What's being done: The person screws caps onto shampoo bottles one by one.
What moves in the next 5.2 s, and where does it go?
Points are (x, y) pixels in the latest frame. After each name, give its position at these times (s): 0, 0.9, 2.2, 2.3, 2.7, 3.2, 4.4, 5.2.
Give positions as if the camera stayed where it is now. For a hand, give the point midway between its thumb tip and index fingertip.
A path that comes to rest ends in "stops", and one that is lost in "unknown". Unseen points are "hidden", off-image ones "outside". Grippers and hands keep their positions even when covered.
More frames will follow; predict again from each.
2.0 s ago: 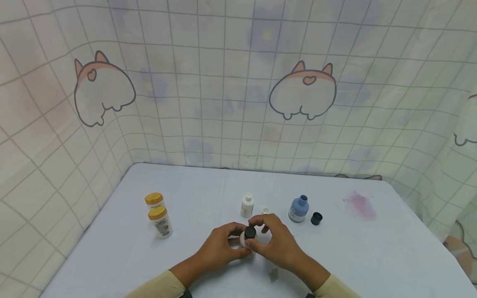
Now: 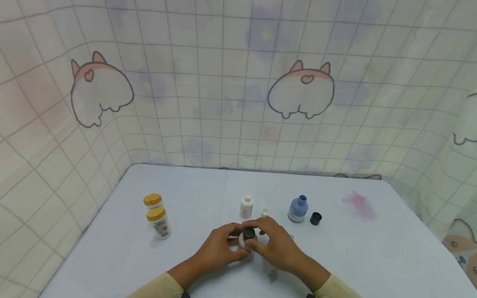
pink bottle: (244, 241) (242, 238) (229, 227) (228, 225) (224, 220) (219, 217) (210, 208) (205, 204)
black bottle cap: (249, 233) (243, 230) (229, 216) (227, 214) (223, 210) (218, 206) (209, 197) (203, 193)
left hand: (249, 237) (244, 233) (231, 220) (230, 218) (226, 214) (221, 210) (212, 202) (207, 197)
right hand: (245, 231) (250, 229) (255, 229) stops

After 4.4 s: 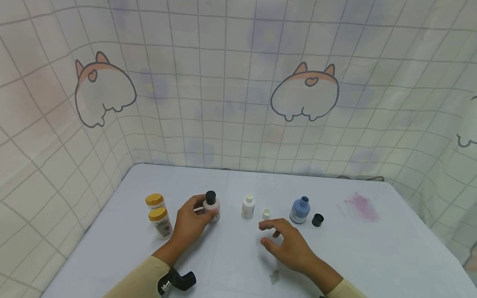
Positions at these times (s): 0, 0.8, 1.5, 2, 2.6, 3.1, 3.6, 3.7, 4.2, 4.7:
black bottle cap: (211, 197) (205, 193) stops
left hand: (213, 202) (208, 198) (206, 197) (205, 197) (205, 203) (210, 207) (224, 211) (226, 212) (235, 211) (240, 209)
right hand: (259, 230) (259, 230) (260, 230) (261, 228) (263, 227) (266, 224) (268, 221) (269, 220) (268, 215) (266, 212)

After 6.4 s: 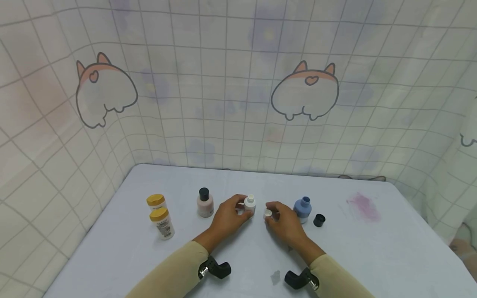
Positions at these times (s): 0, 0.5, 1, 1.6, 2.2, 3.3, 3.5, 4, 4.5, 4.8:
small white bottle: (250, 206) (249, 209) (251, 216) (252, 225) stops
left hand: (250, 203) (250, 206) (250, 214) (252, 222) stops
right hand: (264, 209) (264, 213) (266, 217) (265, 220) (266, 219) (260, 216) (259, 216) (259, 215) stops

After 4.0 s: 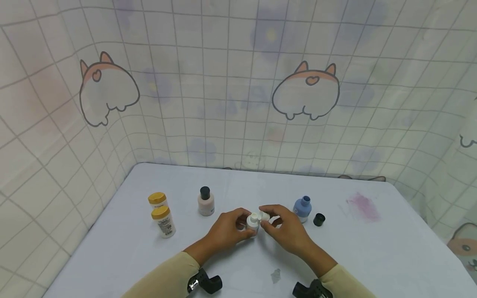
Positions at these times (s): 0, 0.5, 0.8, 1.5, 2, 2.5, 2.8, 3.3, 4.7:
white bottle cap: (264, 216) (264, 215) (262, 215) (259, 214) (255, 216) stops
right hand: (260, 214) (259, 213) (258, 211) (254, 211) stops

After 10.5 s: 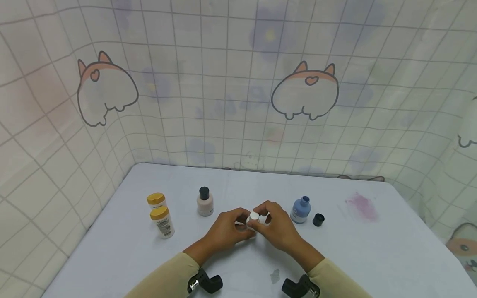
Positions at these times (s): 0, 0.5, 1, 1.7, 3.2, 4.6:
small white bottle: (251, 224) (251, 224) (251, 225) (252, 222) (243, 210) (237, 203)
white bottle cap: (254, 216) (254, 216) (254, 217) (253, 214) (244, 202) (238, 195)
left hand: (253, 222) (253, 221) (253, 221) (253, 219) (244, 207) (238, 200)
right hand: (250, 216) (249, 213) (248, 214) (253, 213) (261, 217) (261, 218)

